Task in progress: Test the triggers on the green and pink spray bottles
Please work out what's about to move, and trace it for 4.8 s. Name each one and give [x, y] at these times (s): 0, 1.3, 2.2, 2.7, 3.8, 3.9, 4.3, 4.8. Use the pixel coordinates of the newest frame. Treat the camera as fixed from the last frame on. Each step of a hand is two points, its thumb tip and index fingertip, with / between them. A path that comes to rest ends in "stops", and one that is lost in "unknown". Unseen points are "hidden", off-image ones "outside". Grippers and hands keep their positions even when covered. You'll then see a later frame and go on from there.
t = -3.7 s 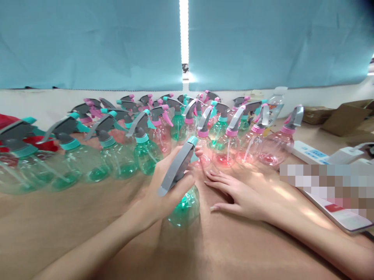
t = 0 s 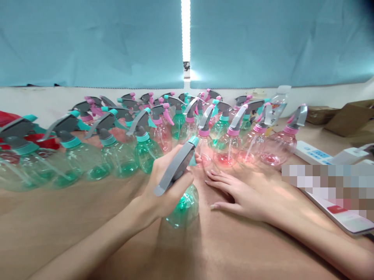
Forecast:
green spray bottle: [181, 194] [177, 207] [168, 161] [170, 150] [176, 136] stops
pink spray bottle: [204, 144] [204, 144] [204, 144] [204, 144] [202, 142] [203, 145] [221, 179] [210, 201]
left hand: [191, 169]/[187, 174] [202, 172]/[199, 155] [157, 213]/[164, 197] [157, 213]/[162, 199] [181, 190]/[183, 185] [187, 185]/[190, 181] [218, 171]/[204, 145] [213, 173]/[220, 151]
right hand: [213, 210]/[204, 180] [176, 226]/[180, 177] [168, 164]/[180, 154] [170, 153]/[177, 142] [194, 144]/[204, 133] [195, 146]/[205, 137] [208, 188]/[216, 164] [192, 230]/[197, 185]

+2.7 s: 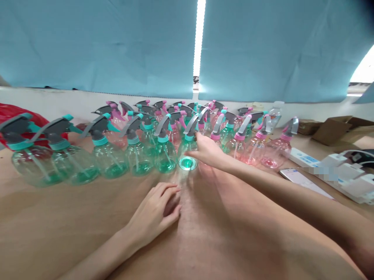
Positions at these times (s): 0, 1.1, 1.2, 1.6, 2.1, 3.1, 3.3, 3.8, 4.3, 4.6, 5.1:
green spray bottle: [188, 149] [199, 136] stops
pink spray bottle: [215, 138] [213, 144] [215, 146] [236, 169] [233, 184] [213, 167] stops
left hand: [176, 205]/[180, 193] [198, 184]/[199, 180] [203, 179]/[204, 176] [233, 165]/[219, 144] [230, 166]/[236, 148] [212, 157]/[219, 144] [214, 156]/[219, 145] [211, 159]/[217, 155] unknown
right hand: [185, 153]/[191, 143] [206, 145]/[214, 136] [208, 147]/[215, 140] [226, 179]/[229, 161] [216, 211]/[215, 177] [230, 195]/[222, 176] unknown

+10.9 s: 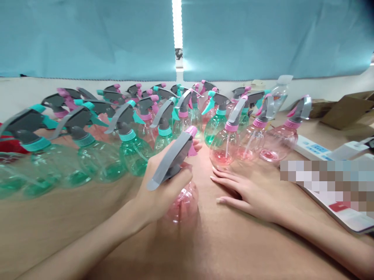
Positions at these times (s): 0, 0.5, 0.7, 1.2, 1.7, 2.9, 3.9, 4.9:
pink spray bottle: [182, 189] [179, 191] [179, 191] [182, 191] [182, 192] hidden [198, 174] [196, 142]
left hand: [189, 171]/[200, 157] [187, 171]/[192, 166] [186, 170]/[187, 170] [197, 172]/[211, 148] [197, 170]/[210, 143] unknown
right hand: [219, 202]/[210, 178] [219, 203]/[210, 177] [219, 202]/[210, 177] [219, 202]/[210, 178] [218, 202]/[210, 177] [217, 201]/[209, 183] [187, 182]/[194, 160] [190, 145]/[198, 132]

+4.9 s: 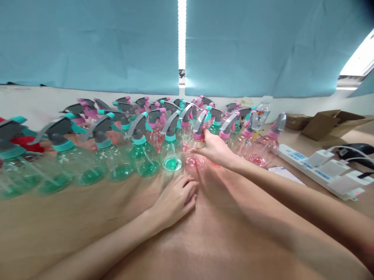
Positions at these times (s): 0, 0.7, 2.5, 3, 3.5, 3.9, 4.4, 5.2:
pink spray bottle: [224, 140] [222, 145] [195, 191] [191, 187] [187, 183] [185, 180] [185, 181] [188, 180]
left hand: [193, 195]/[199, 189] [193, 194]/[199, 185] [192, 171]/[200, 158] unknown
right hand: [191, 150]/[198, 139] [223, 148]/[229, 139] [206, 207]/[199, 184] [210, 207]/[202, 182] [211, 205]/[202, 182] stops

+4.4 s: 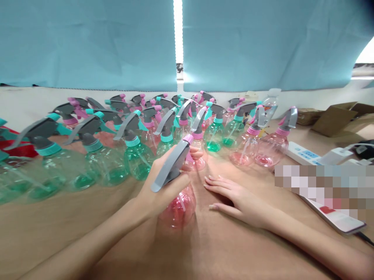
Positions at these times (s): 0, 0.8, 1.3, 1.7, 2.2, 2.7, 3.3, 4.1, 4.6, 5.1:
pink spray bottle: [178, 194] [179, 196] [181, 195] [180, 195] [180, 195] [180, 195] [180, 195] [185, 193] stops
left hand: [187, 174]/[199, 152] [188, 176]/[198, 173] [188, 176]/[196, 164] [193, 176]/[199, 160] [191, 174]/[193, 167] [189, 174]/[190, 169] [189, 173]/[189, 169] [192, 171]/[193, 167] [196, 170]/[195, 170] [194, 171]/[190, 171]

